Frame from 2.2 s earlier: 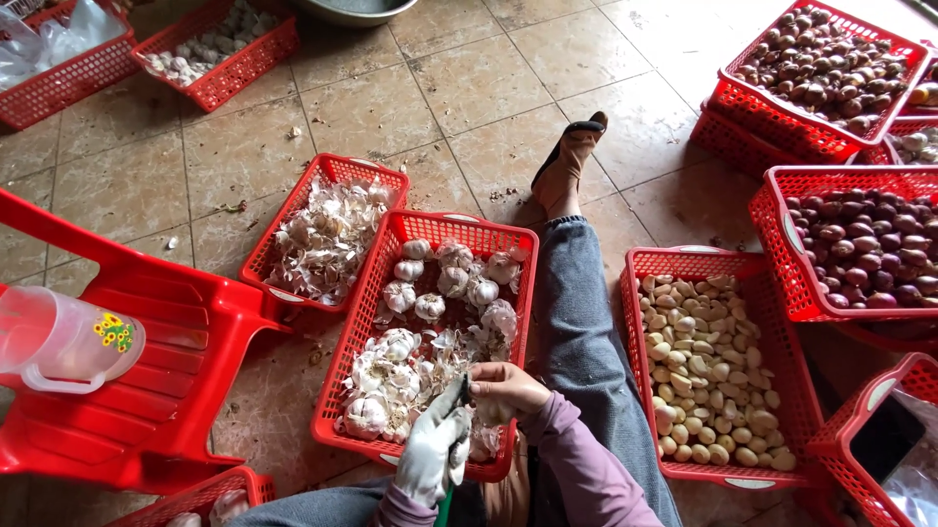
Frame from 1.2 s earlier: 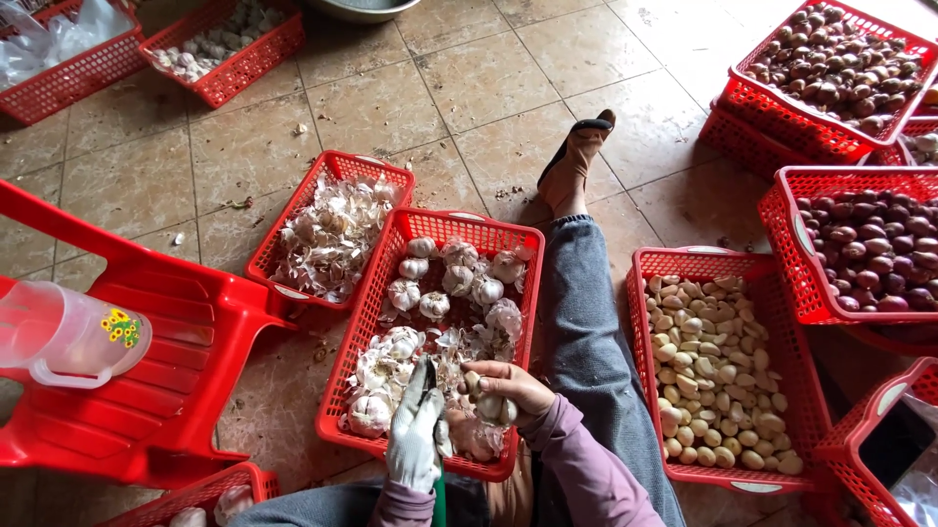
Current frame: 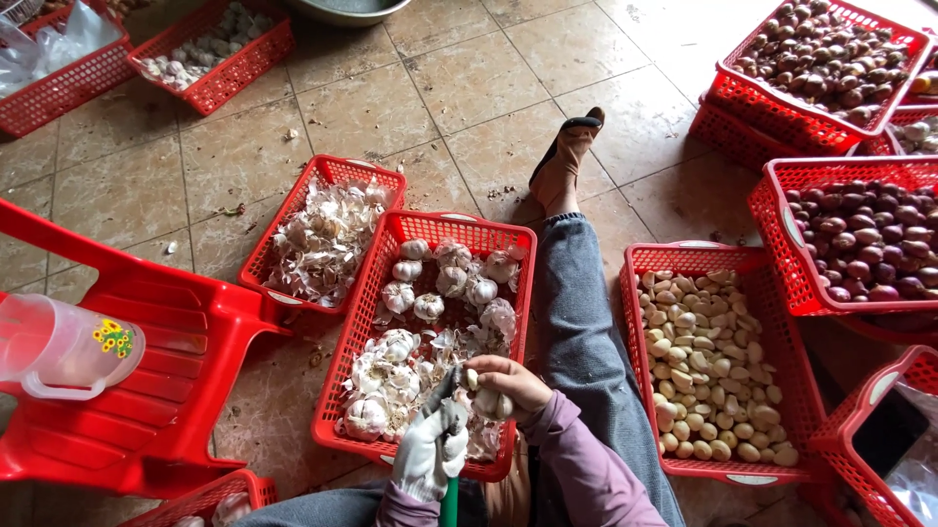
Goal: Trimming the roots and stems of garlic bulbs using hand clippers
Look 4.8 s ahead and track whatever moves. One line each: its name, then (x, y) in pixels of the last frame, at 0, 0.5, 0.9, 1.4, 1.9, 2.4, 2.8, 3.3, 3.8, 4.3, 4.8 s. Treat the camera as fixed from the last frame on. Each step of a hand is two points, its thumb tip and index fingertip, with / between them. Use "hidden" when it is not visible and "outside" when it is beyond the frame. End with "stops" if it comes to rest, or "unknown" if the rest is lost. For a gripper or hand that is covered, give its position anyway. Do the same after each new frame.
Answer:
green-handled knife: (451, 444) (429, 443) (450, 458) (440, 446) (463, 453) (464, 441) (455, 449) (460, 433) (454, 455) (462, 442) (431, 445)
handful of garlic cloves: (485, 394) (483, 390) (487, 397) (540, 356) (490, 380) (486, 381) (485, 381) (487, 395) stops
left hand: (448, 407)/(455, 372) (417, 397)/(430, 384) (461, 409)/(450, 362) (442, 398)/(436, 358) (489, 428)/(487, 370) (463, 406)/(467, 397) (458, 416)/(466, 378) (467, 410)/(453, 367) (459, 409)/(466, 373) (475, 425)/(464, 369) (436, 399)/(422, 358)
right hand: (482, 381)/(467, 366) (477, 377)/(469, 375) (479, 381)/(474, 382) (578, 322)/(554, 329) (494, 351)/(474, 356) (497, 347)/(483, 360) (481, 376)/(471, 363) (479, 376)/(467, 380) (473, 390)/(463, 380) (487, 378)/(463, 355) (487, 386)/(463, 364)

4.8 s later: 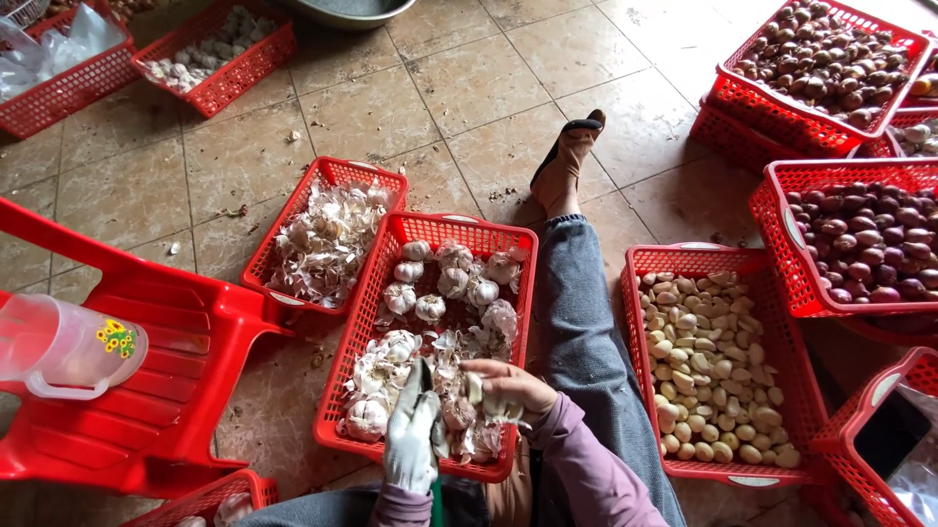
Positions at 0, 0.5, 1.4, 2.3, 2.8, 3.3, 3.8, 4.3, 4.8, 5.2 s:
green-handled knife: (432, 446) (464, 432) (442, 447) (455, 448) (399, 448) (401, 450) (424, 451) (458, 459) stops
handful of garlic cloves: (488, 397) (493, 395) (488, 384) (480, 388) (488, 344) (462, 323) (571, 340) (478, 364) (467, 377) (475, 383)
left hand: (437, 401)/(423, 359) (471, 414)/(463, 372) (431, 400)/(437, 371) (446, 405)/(453, 372) (378, 400)/(397, 401) (392, 396)/(387, 365) (418, 401)/(417, 373) (478, 421)/(459, 366) (464, 408)/(461, 369) (466, 411)/(469, 376)
right hand: (488, 387)/(464, 365) (485, 375)/(462, 363) (490, 374)/(476, 339) (482, 383)/(467, 357) (474, 336)/(468, 329) (454, 319)/(456, 317) (608, 308)/(577, 287) (489, 359)/(468, 338) (475, 364)/(469, 355) (479, 362)/(475, 364)

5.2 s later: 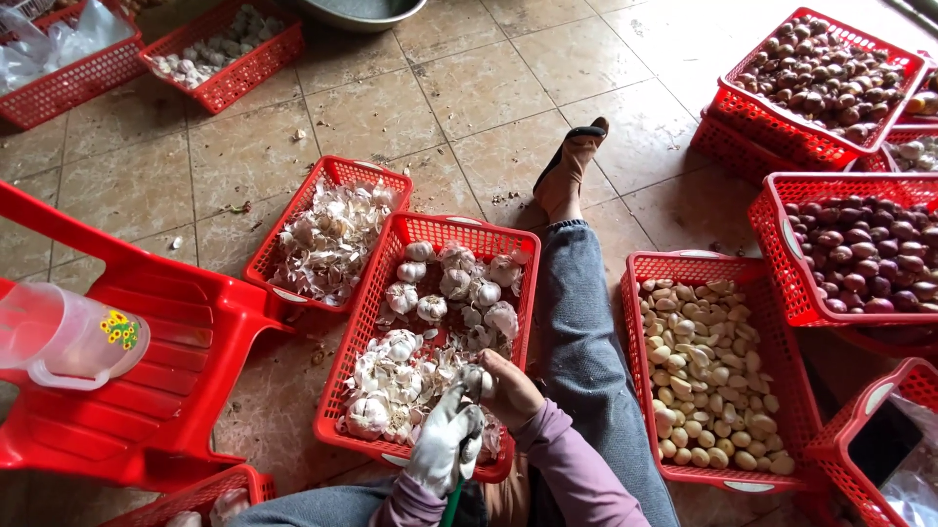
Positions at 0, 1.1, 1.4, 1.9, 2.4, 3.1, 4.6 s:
green-handled knife: (462, 457) (456, 450) (460, 434) (453, 446) (449, 455) (450, 454) (449, 447)
left hand: (473, 409)/(476, 374) (456, 404)/(459, 368) (467, 415)/(457, 372) (461, 414)/(461, 375) (465, 418)/(450, 361) (468, 417)/(454, 358) (445, 400)/(443, 364)
right hand: (485, 361)/(481, 362) (480, 376)/(470, 377) (481, 373)/(474, 377) (477, 382)/(474, 375) (486, 375)/(467, 361) (486, 375)/(469, 356) (483, 385)/(474, 375)

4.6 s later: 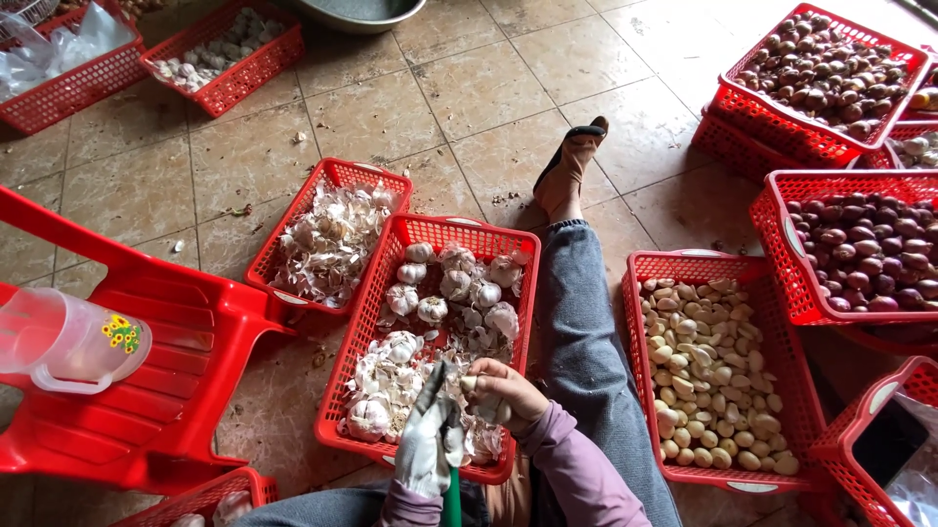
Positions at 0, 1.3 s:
left hand: (444, 399)/(441, 363) (464, 406)/(466, 368)

